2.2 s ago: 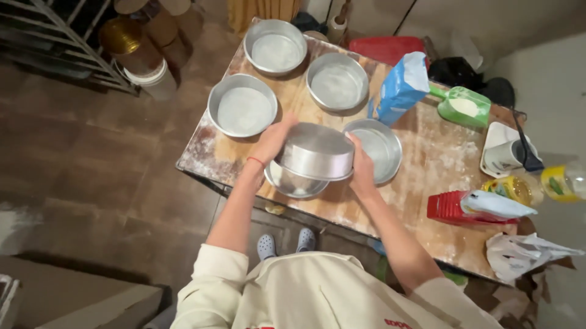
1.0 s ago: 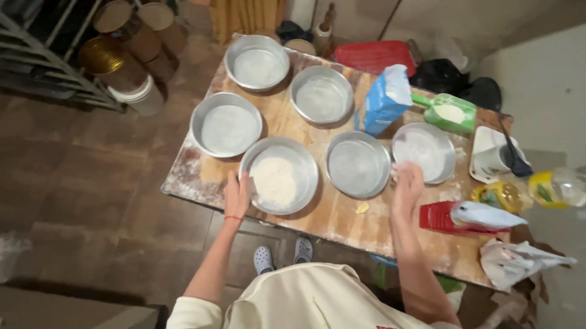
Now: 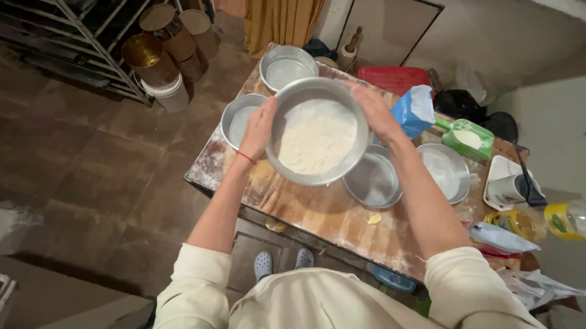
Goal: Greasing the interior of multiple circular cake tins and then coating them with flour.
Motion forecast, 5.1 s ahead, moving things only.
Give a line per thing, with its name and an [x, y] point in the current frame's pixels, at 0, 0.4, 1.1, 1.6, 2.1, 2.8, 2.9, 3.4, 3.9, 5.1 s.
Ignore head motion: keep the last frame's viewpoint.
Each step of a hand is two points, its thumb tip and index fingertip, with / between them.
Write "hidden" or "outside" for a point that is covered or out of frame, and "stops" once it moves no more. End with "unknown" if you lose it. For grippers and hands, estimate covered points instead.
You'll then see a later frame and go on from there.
round metal cake tin: [317, 132] [309, 120] [302, 109] [318, 122] [314, 118] [301, 120] [303, 124] [286, 122] [240, 99] [218, 82]
left hand: [272, 101]/[279, 111] [256, 129]/[269, 123] [250, 122]/[266, 117] [267, 99]/[284, 113] [264, 117]/[275, 117] [253, 138]/[267, 127] [246, 129]/[266, 120] [237, 129]/[246, 125] [195, 109]/[211, 103] [176, 52]/[181, 50]
right hand: [357, 88]/[342, 83] [359, 113]/[351, 107] [379, 106]/[368, 93] [357, 89]/[348, 87] [364, 114]/[352, 109] [347, 102]/[339, 96] [346, 100]/[336, 99] [334, 96]/[324, 93] [288, 88]/[286, 91] [268, 103]/[259, 78]

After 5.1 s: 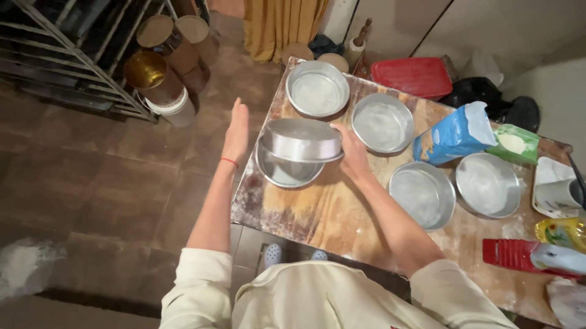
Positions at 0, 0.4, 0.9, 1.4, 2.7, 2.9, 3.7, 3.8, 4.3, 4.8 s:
round metal cake tin: [302, 141] [297, 141] [312, 132] [347, 141] [284, 157] stops
round metal cake tin: [289, 160] [289, 160] [289, 160] [249, 158] [323, 113] [325, 132] [344, 121] [348, 127] [341, 119] [366, 128]
left hand: [242, 107]/[238, 99] [245, 110]/[247, 103] [240, 110]/[239, 103] [215, 160]/[212, 163] [283, 118]/[277, 96] [295, 103]/[295, 93] [295, 119]/[301, 116] [306, 104]/[313, 107] [296, 119]/[304, 116] [320, 110]/[334, 110]
right hand: [340, 145]/[333, 124] [336, 147]/[329, 123] [346, 148]/[345, 124] [370, 163]/[363, 164] [383, 109]/[367, 101] [378, 94]/[367, 87] [407, 98]/[395, 87] [400, 89]/[387, 82] [406, 108]/[402, 93] [430, 113]/[419, 103]

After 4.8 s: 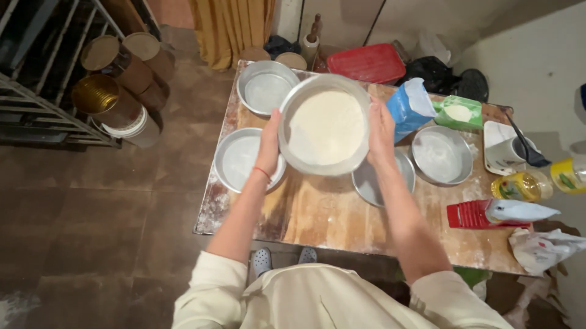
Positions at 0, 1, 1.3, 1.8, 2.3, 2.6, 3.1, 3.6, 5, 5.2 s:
round metal cake tin: [248, 161] [248, 161] [248, 161] [248, 161] [248, 161] [248, 161] [248, 161] [248, 161] [413, 175] [415, 169]
round metal cake tin: [326, 125] [393, 137] [404, 155] [410, 154] [409, 149] [403, 154] [430, 158] [368, 171] [373, 174] [373, 174]
round metal cake tin: [384, 176] [384, 176] [384, 176] [384, 176] [384, 176] [384, 176] [351, 168] [257, 162] [239, 163] [256, 162]
left hand: [272, 111]/[288, 110] [357, 137]/[350, 120] [371, 167]/[379, 126] [371, 126]/[357, 111] [374, 123]/[367, 120] [358, 124]/[357, 123] [325, 167]/[317, 171] [225, 185]/[224, 174] [196, 169]/[210, 164] [212, 166]/[221, 161]
right hand: [377, 104]/[368, 95] [420, 146]/[421, 134] [420, 176]/[426, 154] [410, 179]/[431, 154] [405, 178]/[429, 152] [410, 178]/[428, 158] [436, 193]/[429, 189] [390, 190]/[386, 194] [422, 204]/[424, 203] [424, 197]/[427, 196]

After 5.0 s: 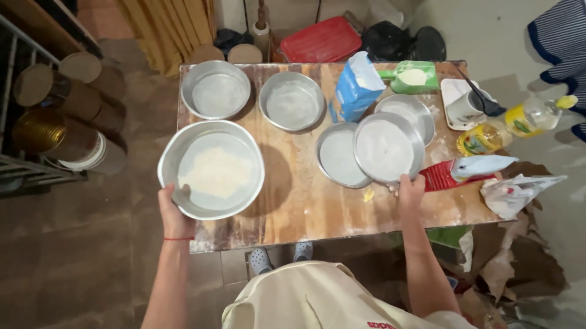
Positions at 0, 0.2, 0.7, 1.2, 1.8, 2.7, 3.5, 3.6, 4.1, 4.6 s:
round metal cake tin: [211, 170] [228, 166] [267, 149] [267, 121] [264, 132] [261, 119] [264, 124] [264, 120] [259, 127] [261, 121]
left hand: [167, 186]/[182, 177] [183, 179]/[193, 171] [226, 152]/[227, 135] [226, 141]/[204, 108] [206, 116]/[218, 125] [216, 136]/[227, 130] [209, 127]/[225, 123] [211, 130]/[223, 120] [205, 115]/[220, 115] [211, 136]/[220, 123]
right hand: [402, 174]/[404, 172] [403, 166]/[407, 164] [354, 122]/[341, 110] [319, 100]/[306, 96] [313, 112]/[294, 107] [316, 107]/[312, 92] [331, 104]/[309, 93] [320, 107]/[304, 95] [323, 79]/[306, 66] [312, 88]/[308, 82]

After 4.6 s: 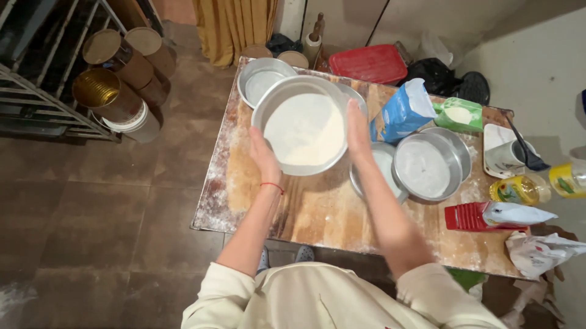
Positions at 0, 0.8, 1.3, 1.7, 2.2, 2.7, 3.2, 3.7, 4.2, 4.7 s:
round metal cake tin: [301, 125] [331, 62] [345, 77] [349, 70] [352, 63] [360, 68] [348, 79] [327, 103] stops
round metal cake tin: [342, 110] [342, 110] [342, 110] [342, 110] [342, 110] [322, 122] [274, 163] [245, 144] [250, 101] [220, 93]
left hand: [252, 130]/[262, 120] [291, 74]/[301, 58] [310, 66]/[308, 67] [316, 57]/[315, 63] [311, 49]/[308, 46] [305, 136]/[298, 142] [252, 183]/[249, 184] [224, 178]/[209, 156] [218, 137]/[201, 94] [202, 70]/[209, 71]
right hand: [355, 104]/[351, 98] [368, 93]/[378, 101] [372, 132]/[377, 122] [373, 130]/[378, 119] [368, 124]/[375, 116] [359, 127]/[347, 137] [347, 121]/[335, 129] [327, 129]/[309, 140] [307, 106]/[304, 102] [333, 71]/[322, 61]

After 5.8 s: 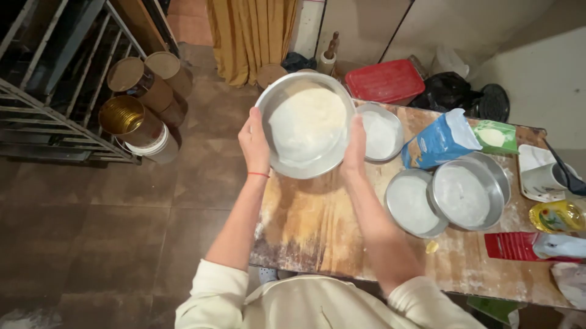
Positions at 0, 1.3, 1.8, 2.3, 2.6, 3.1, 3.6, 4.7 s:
round metal cake tin: [305, 125] [303, 127] [312, 136] [302, 122] [295, 98] [309, 110] [308, 108] [331, 85]
round metal cake tin: [307, 115] [307, 115] [307, 115] [307, 115] [307, 115] [307, 115] [307, 115] [297, 126]
left hand: [254, 111]/[266, 118] [264, 101]/[273, 107] [268, 107]/[278, 109] [254, 119]/[265, 119] [251, 94]/[253, 89] [277, 111]/[277, 80] [277, 82]/[276, 84] [274, 140]/[267, 145]
right hand: [360, 118]/[351, 110] [378, 90]/[357, 78] [350, 100]/[341, 102] [356, 92]/[341, 89] [335, 88]/[337, 79] [349, 119]/[343, 99] [340, 116]/[343, 94] [347, 121]/[344, 116]

